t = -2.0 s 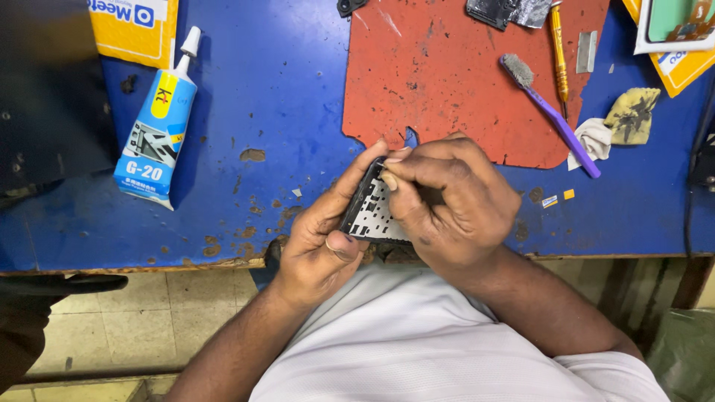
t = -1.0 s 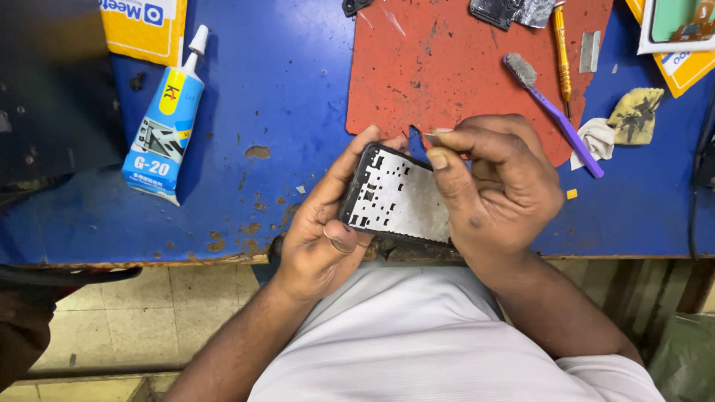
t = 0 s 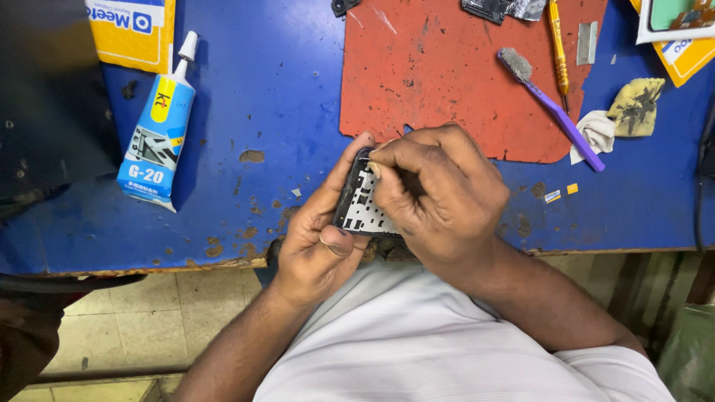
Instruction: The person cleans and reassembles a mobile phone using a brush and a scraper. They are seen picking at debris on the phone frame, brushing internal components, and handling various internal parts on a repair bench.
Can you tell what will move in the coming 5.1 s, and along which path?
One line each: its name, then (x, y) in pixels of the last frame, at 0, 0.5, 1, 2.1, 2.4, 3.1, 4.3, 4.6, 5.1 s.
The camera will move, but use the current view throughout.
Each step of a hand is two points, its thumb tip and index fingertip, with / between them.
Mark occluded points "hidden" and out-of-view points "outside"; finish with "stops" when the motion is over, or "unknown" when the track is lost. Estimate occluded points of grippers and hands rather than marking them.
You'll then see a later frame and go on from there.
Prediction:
black phone frame with silver plate: (373, 205) (368, 207) (365, 205) (406, 213) (432, 212) (427, 182) stops
small metal scraper blade: (366, 159) (374, 160) (363, 165) (515, 117) (508, 109) (463, 88) stops
left hand: (326, 235)/(365, 141) (336, 242)/(367, 142) (351, 249)/(358, 136) (391, 185)/(405, 117) (527, 69)/(500, 66) (467, 58)/(453, 80) (458, 61)/(443, 88) (459, 59)/(443, 89) (465, 57)/(449, 80)
right hand: (378, 164)/(387, 150) (375, 163)/(397, 157) (370, 168)/(385, 156) (523, 121)/(533, 108) (525, 113)/(527, 108) (471, 93)/(480, 84) (472, 97)/(478, 89) stops

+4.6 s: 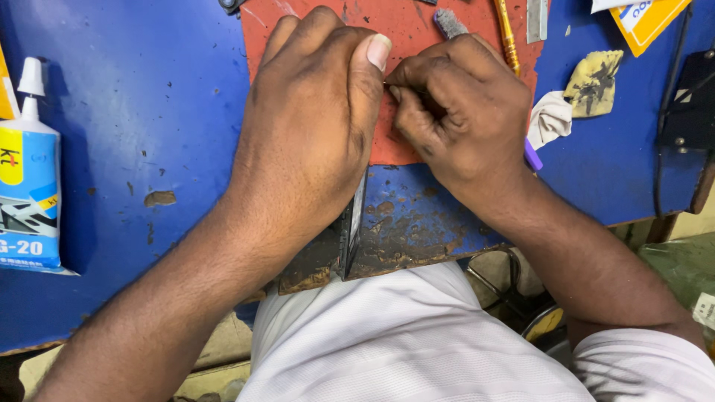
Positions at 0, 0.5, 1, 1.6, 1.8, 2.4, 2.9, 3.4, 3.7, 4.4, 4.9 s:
small metal scraper blade: (388, 84) (386, 77) (386, 90) (386, 89) (385, 85) (383, 81) (383, 78) (382, 80) (382, 96) (377, 128) (383, 79)
left hand: (371, 50)/(363, 85) (378, 48)/(368, 74) (376, 51)/(370, 77) (379, 51)/(368, 77) (380, 47)/(370, 70) (378, 50)/(369, 65) (377, 50)/(369, 65) (375, 47)/(365, 70) (376, 47)/(368, 63) (367, 49)/(363, 65) (377, 45)/(372, 59)
right hand: (398, 88)/(407, 80) (402, 83)/(406, 73) (397, 91)/(405, 82) (399, 96)/(406, 88) (399, 93)/(406, 85) (396, 88)/(403, 79) (398, 83)/(405, 77) (396, 88)/(405, 83) (391, 98)/(399, 91) (389, 131)/(392, 122) (401, 86)/(405, 80)

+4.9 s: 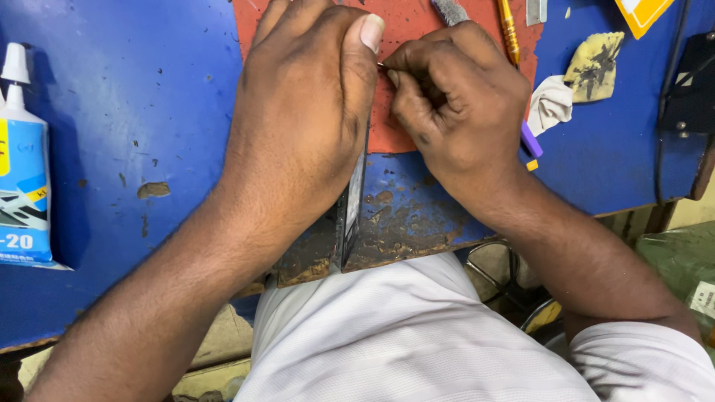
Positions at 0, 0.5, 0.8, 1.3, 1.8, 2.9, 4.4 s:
black phone frame with silver plate: (354, 195) (354, 198) (353, 198) (353, 197) (347, 209) (371, 161) (369, 154)
small metal scraper blade: (381, 65) (383, 82) (375, 129) (382, 73) (367, 182) (389, 66) (394, 120)
left hand: (375, 26)/(370, 43) (371, 25)/(367, 42) (372, 21)/(369, 31) (373, 16)/(372, 29) (371, 20)/(375, 22) outside/(365, 39) outside/(361, 33)
right hand: (400, 72)/(404, 65) (400, 92)/(401, 79) (390, 137)/(394, 129) (398, 80)/(402, 73) (381, 185)/(379, 171) (417, 75)/(413, 66) (413, 134)/(414, 129)

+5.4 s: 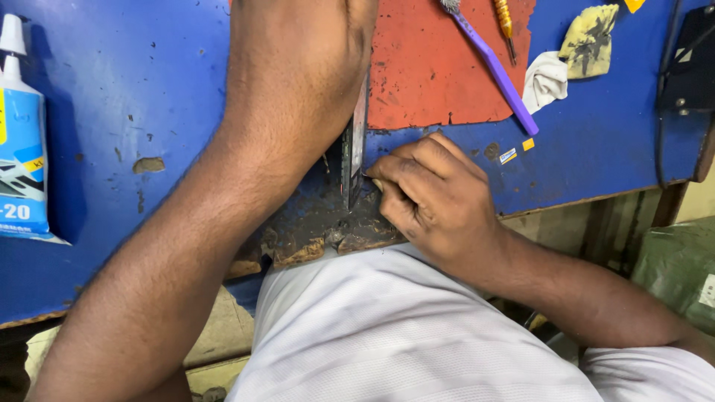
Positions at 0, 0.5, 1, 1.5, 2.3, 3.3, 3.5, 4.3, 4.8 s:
black phone frame with silver plate: (356, 134) (345, 115) (330, 89) (310, 53) (288, 185) (100, 231) (222, 203) (162, 196) (142, 220)
small metal scraper blade: (366, 175) (365, 180) (412, 143) (459, 141) (428, 168) stops
purple toothbrush: (493, 63) (493, 63) (493, 63) (493, 63) (455, 145) (471, 148) (360, 203) (403, 169) (413, 211)
right hand: (382, 183)/(377, 169) (381, 190)/(376, 174) (424, 146)/(418, 141) (462, 145)/(464, 139) (482, 158)/(493, 142) (463, 154)/(480, 156) (434, 176)/(460, 192) (413, 181)/(433, 188) (427, 216)/(444, 214)

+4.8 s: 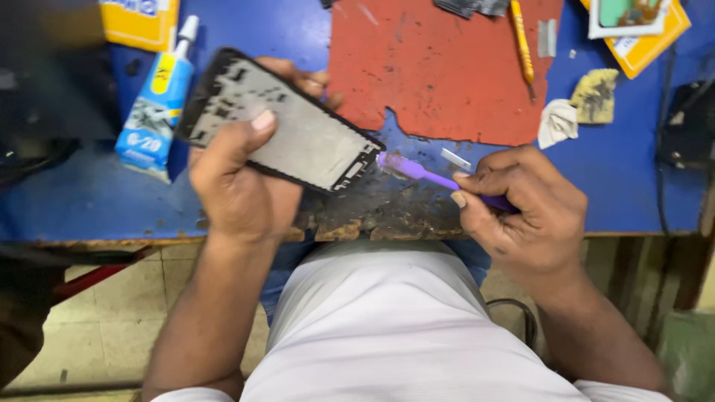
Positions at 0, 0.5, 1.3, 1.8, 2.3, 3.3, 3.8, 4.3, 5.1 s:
black phone frame with silver plate: (279, 125) (265, 122) (250, 113) (255, 112) (281, 105) (446, 89) (434, 119) (435, 129) (436, 137)
small metal scraper blade: (456, 159) (456, 159) (456, 159) (456, 159) (456, 159) (459, 126) (444, 136) stops
purple toothbrush: (447, 182) (343, 192) (373, 204) (460, 137) (527, 112) (542, 101) stops
left hand: (261, 121)/(281, 68) (121, 109)/(250, 71) (97, 97)/(235, 63) (77, 86)/(215, 53) (117, 88)/(248, 46) (436, 128)/(430, 44) (414, 185)/(426, 91) (415, 194)/(432, 104) (421, 207)/(433, 117)
right hand: (456, 189)/(470, 186) (360, 206)/(365, 194) (390, 227)/(393, 210) (466, 165)/(480, 170) (527, 131)/(536, 123) (470, 136)/(477, 125) (449, 146)/(452, 131) stops

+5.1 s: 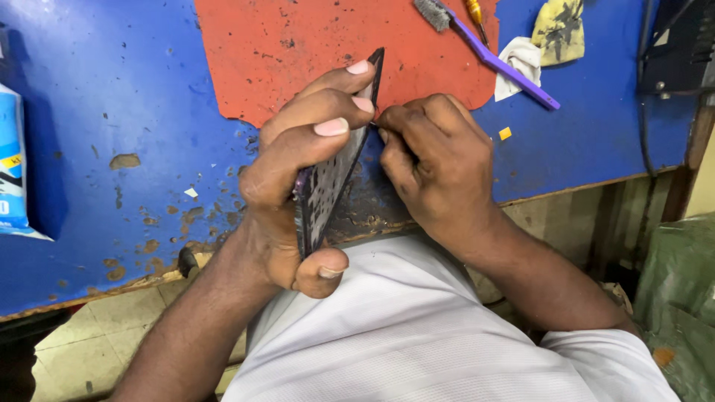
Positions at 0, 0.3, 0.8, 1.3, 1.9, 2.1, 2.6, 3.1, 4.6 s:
black phone frame with silver plate: (335, 165) (328, 166) (325, 167) (329, 160) (334, 161) (335, 165) (340, 163) (196, 153) (229, 176)
small metal scraper blade: (375, 124) (371, 122) (368, 129) (377, 122) (379, 123) (377, 131) (389, 134) hidden hidden
left hand: (336, 262)/(324, 139) (332, 259)/(316, 136) (330, 260)/(314, 139) (330, 257)/(311, 135) (333, 258)/(313, 138) (335, 259)/(317, 140) (318, 258)/(300, 133) outside/(151, 83) (80, 66)/(223, 58)
right hand: (385, 130)/(387, 119) (384, 130)/(384, 114) (386, 132)/(384, 117) (386, 133)/(385, 116) (391, 130)/(389, 115) (387, 140)/(384, 123) (406, 135)/(401, 129) (460, 128)/(437, 112) (267, 279)/(235, 291)

